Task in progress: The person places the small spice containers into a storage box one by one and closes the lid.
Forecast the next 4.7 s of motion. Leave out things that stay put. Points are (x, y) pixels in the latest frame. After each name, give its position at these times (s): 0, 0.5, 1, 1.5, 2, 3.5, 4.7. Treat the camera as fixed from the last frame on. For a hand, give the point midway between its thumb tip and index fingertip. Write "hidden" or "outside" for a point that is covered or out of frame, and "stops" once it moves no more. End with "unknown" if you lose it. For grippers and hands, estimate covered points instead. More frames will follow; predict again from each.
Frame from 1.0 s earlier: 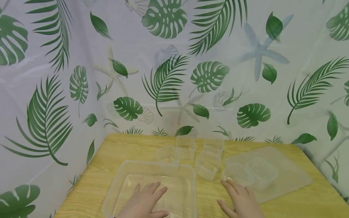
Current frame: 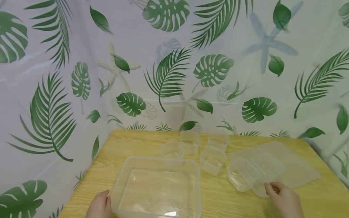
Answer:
small clear plastic container: (243, 174) (243, 175) (242, 174) (241, 174) (242, 172) (176, 190) (176, 194)
right hand: (265, 176) (257, 175) (253, 175) (253, 172) (254, 172) (194, 177) (190, 185)

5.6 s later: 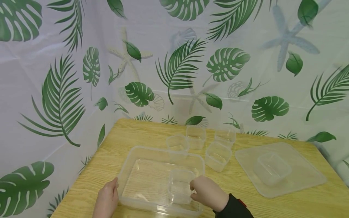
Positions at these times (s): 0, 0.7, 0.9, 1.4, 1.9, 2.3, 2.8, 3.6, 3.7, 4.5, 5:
small clear plastic container: (182, 186) (172, 179) (167, 177) (156, 170) (149, 166) (145, 165) (142, 164) stops
left hand: (126, 176) (127, 175) (128, 174) (128, 169) stops
right hand: (196, 188) (186, 177) (181, 175) (170, 170) (163, 162) (159, 161) (156, 159) (161, 161) (165, 160) (230, 150) (268, 157)

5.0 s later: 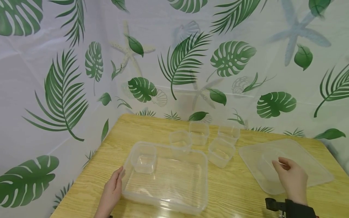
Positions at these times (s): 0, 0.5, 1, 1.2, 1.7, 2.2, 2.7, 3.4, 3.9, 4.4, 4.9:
small clear plastic container: (275, 165) (275, 165) (278, 165) (278, 165) (278, 165) (254, 158) (227, 156) (194, 161) (185, 170) (185, 175) (185, 175)
right hand: (273, 154) (290, 166) (283, 166) (282, 168) (280, 171) (260, 165) (238, 162) (208, 164) (202, 168) (203, 168) (200, 165)

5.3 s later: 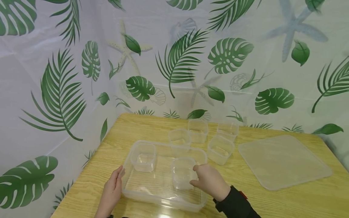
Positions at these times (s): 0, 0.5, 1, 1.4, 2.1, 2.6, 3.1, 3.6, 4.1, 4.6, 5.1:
small clear plastic container: (184, 173) (183, 172) (177, 168) (173, 166) (166, 163) (165, 162) stops
right hand: (195, 173) (197, 169) (191, 166) (187, 164) (179, 162) (177, 162) (176, 161) (185, 146) (224, 138) (233, 148) (228, 151)

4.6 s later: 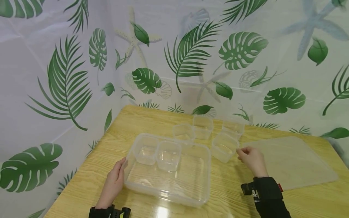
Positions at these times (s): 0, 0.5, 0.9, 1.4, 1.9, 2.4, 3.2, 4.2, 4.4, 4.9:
small clear plastic container: (225, 147) (225, 147) (226, 149) (228, 151) (227, 142) (208, 148) (196, 159) (194, 167) stops
right hand: (237, 147) (233, 149) (233, 151) (236, 153) (236, 151) (221, 155) (211, 163) (214, 165) (213, 165) (202, 171)

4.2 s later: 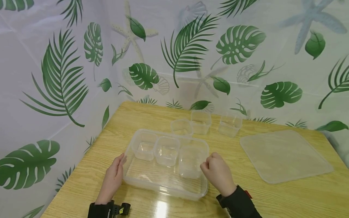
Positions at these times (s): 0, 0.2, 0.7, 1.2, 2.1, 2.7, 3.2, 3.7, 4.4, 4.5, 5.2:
small clear plastic container: (192, 162) (191, 162) (191, 162) (191, 162) (193, 154) stops
right hand: (212, 160) (211, 160) (200, 165) (195, 169) (195, 162) (198, 157) (224, 130) (236, 123) (235, 127) stops

